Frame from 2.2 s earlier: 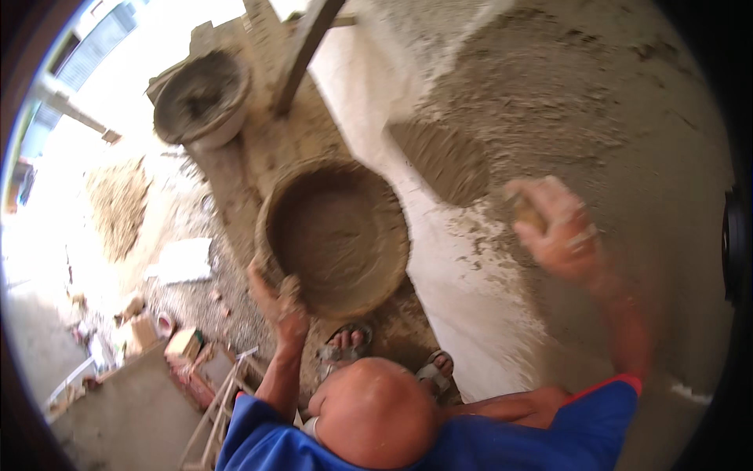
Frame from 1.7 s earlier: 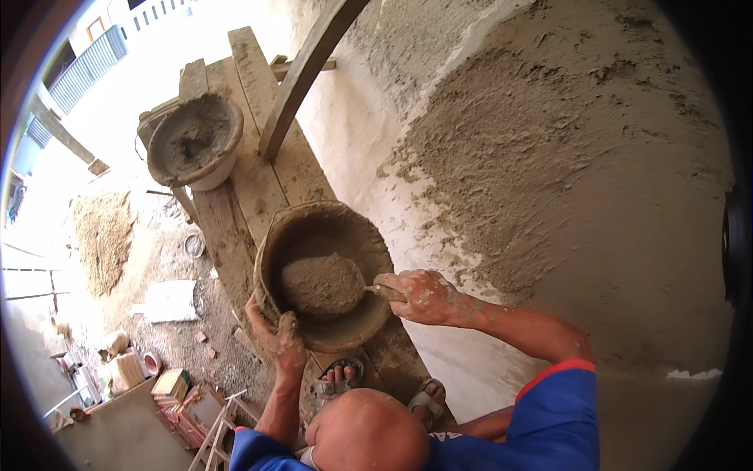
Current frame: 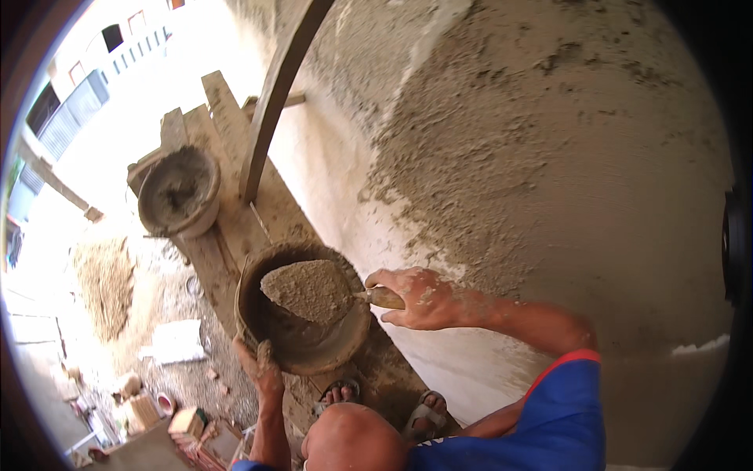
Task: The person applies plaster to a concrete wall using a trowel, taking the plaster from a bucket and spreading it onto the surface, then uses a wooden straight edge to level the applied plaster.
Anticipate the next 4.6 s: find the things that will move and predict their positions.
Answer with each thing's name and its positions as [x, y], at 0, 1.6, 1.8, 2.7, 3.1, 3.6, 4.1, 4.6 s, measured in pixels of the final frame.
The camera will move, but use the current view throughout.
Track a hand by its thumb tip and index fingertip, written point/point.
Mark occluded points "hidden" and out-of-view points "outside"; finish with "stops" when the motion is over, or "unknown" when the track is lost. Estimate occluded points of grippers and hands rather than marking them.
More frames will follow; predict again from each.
mortar-caked bucket with wire handle: [302, 309] [390, 267] [389, 260] [579, 227] [485, 179] [421, 221] [425, 283] [430, 257]
pointed trowel with wooden handle: [332, 294] [443, 273] [509, 259] [538, 279] [614, 133] outside [463, 258] [479, 254]
left hand: [270, 340]/[253, 326] [333, 297]/[341, 286] [332, 289]/[340, 277] [538, 267]/[517, 199] [434, 263]/[412, 206] [372, 284]/[347, 243] [399, 341]/[371, 294] [399, 324]/[373, 283]
right hand: [392, 312]/[381, 285] [500, 306]/[496, 270] [592, 287]/[578, 241] [576, 310]/[561, 283] [675, 211]/[658, 162] [622, 17]/[613, 10] [511, 278]/[500, 261] [547, 291]/[535, 254]

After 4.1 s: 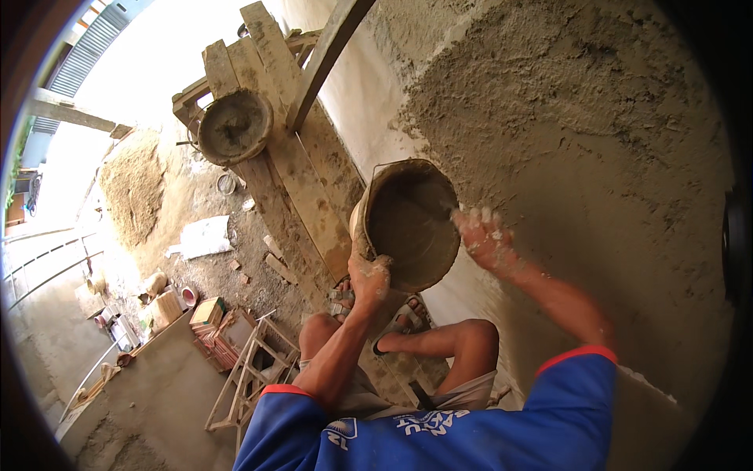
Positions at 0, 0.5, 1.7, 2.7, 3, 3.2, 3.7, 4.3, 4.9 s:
mortar-caked bucket with wire handle: [406, 225] [410, 211] [432, 229] [424, 218] [453, 238] [488, 272] [546, 307] [518, 296] [624, 347]
pointed trowel with wooden handle: [438, 210] [436, 219] [458, 236] [712, 218] [557, 279] [548, 264] [544, 332] [720, 269] [582, 323]
left hand: [384, 258]/[372, 227] [385, 249]/[374, 222] [407, 260]/[397, 229] [403, 249]/[398, 218] [417, 265]/[412, 235] [442, 301]/[442, 267] [495, 348]/[501, 310] [467, 337]/[463, 289] [582, 410]/[597, 336]
right hand: [469, 230]/[463, 217] [473, 252]/[473, 227] [475, 257]/[468, 242] [702, 276]/[708, 257] [591, 321]/[596, 292] [564, 293]/[564, 274] [563, 359]/[564, 338] [710, 322]/[717, 297] [585, 361]/[587, 333]

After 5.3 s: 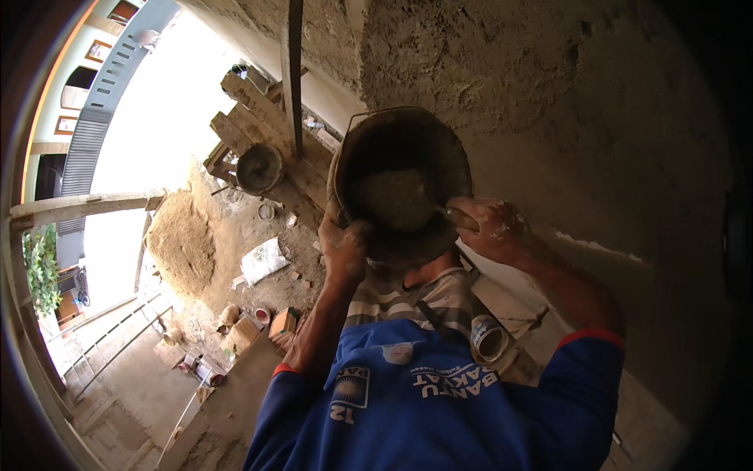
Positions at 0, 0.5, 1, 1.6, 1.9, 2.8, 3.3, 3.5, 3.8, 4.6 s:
mortar-caked bucket with wire handle: [402, 188] [347, 179] [360, 177] [357, 159] [327, 165] [393, 165] [349, 153] [305, 153] [286, 151] [381, 132]
pointed trowel with wooden handle: [414, 205] [435, 121] [419, 156] [374, 172] [359, 152] [426, 161] [372, 153] [331, 130] outside [414, 161]
left hand: [362, 224]/[361, 208] [315, 224]/[311, 207] [324, 217]/[315, 199] [324, 207]/[314, 193] [298, 209]/[292, 198] [357, 203]/[348, 173] [312, 203]/[310, 191] [273, 193]/[274, 188] [260, 191]/[255, 176] [334, 169]/[332, 128]
right hand: [462, 231]/[454, 206] [499, 130]/[501, 111] [464, 174]/[451, 150] [421, 196]/[409, 174] [446, 161]/[425, 124] [460, 171]/[447, 155] [428, 173]/[414, 148] [408, 132]/[393, 109] [452, 8]/outside [437, 179]/[432, 168]

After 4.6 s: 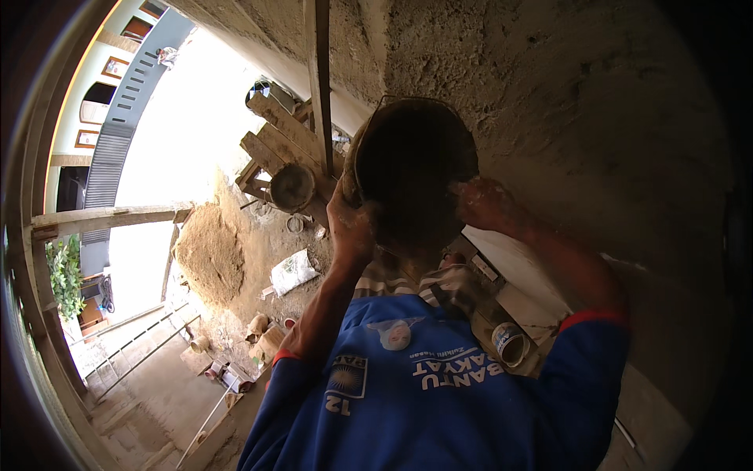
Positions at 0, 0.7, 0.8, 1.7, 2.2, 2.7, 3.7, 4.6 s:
mortar-caked bucket with wire handle: [411, 174] [363, 174] [360, 175] [394, 158] [334, 152] [341, 160] [376, 138] [344, 155]
pointed trowel with wooden handle: [438, 191] [404, 157] [461, 44] [428, 186] [353, 138] outside [397, 158] outside
left hand: [375, 206]/[370, 170] [323, 216]/[316, 196] [322, 217]/[315, 195] [353, 184]/[347, 150] [304, 197]/[294, 179] [308, 202]/[300, 179] [333, 178]/[322, 144] [320, 196]/[301, 166]
right hand: [458, 206]/[453, 196] [484, 149]/[472, 114] [519, 73]/[517, 40] [444, 192]/[433, 177] [444, 148]/[423, 105] outside [439, 169]/[423, 147] outside

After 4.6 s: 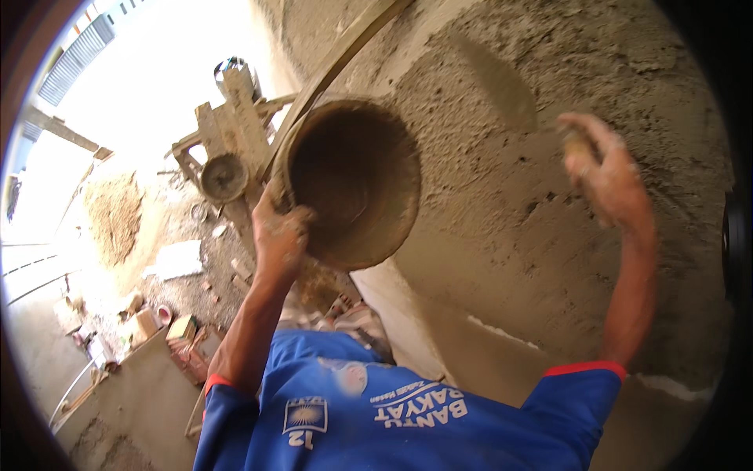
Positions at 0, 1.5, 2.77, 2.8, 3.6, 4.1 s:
mortar-caked bucket with wire handle: [348, 185] [366, 153] [432, 259] [430, 256] [373, 247] [417, 271]
pointed trowel with wooden handle: [526, 113] [545, 110] [417, 268] [416, 267] [620, 201] [443, 288]
left hand: [308, 212]/[300, 172] [312, 190]/[306, 146] [393, 282]/[394, 229] [392, 280]/[390, 228] [325, 284]/[314, 250] [376, 309]/[367, 270]
right hand: [570, 155]/[562, 125] [611, 156]/[606, 131] [429, 288]/[426, 268] [432, 288]/[430, 266] [601, 231]/[610, 208] [453, 313]/[454, 285]

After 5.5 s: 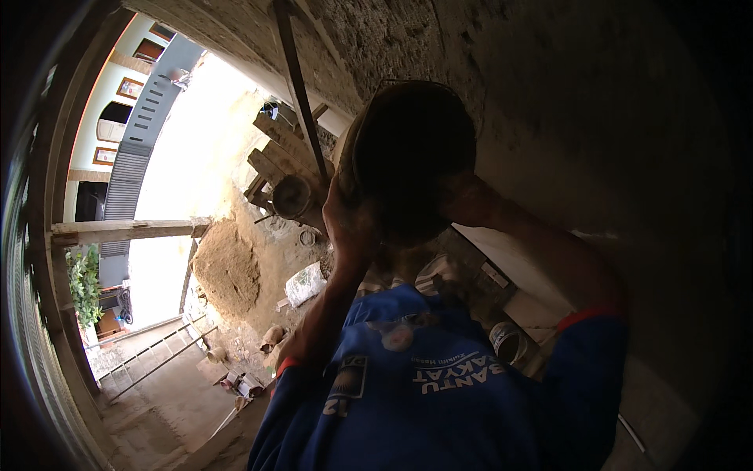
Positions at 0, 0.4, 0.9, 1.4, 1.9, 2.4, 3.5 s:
mortar-caked bucket with wire handle: [407, 161] [371, 158] [368, 181] [363, 171] [352, 164] [350, 145] [247, 170]
pointed trowel with wooden handle: hidden [393, 164] [560, 33] [418, 191] [378, 195] [376, 137] [192, 120]
left hand: [370, 198]/[354, 166] [345, 201]/[326, 177] [344, 213]/[331, 192] [334, 220]/[320, 198] [324, 215]/[307, 192] [322, 193]/[302, 162] [227, 218]/[210, 197]
right hand: [439, 202]/[435, 197] [458, 188]/[455, 160] [571, 67]/[579, 37] [455, 217]/[460, 189] [406, 225]/[389, 196] [425, 135]/[414, 128] [283, 62]/[276, 29]

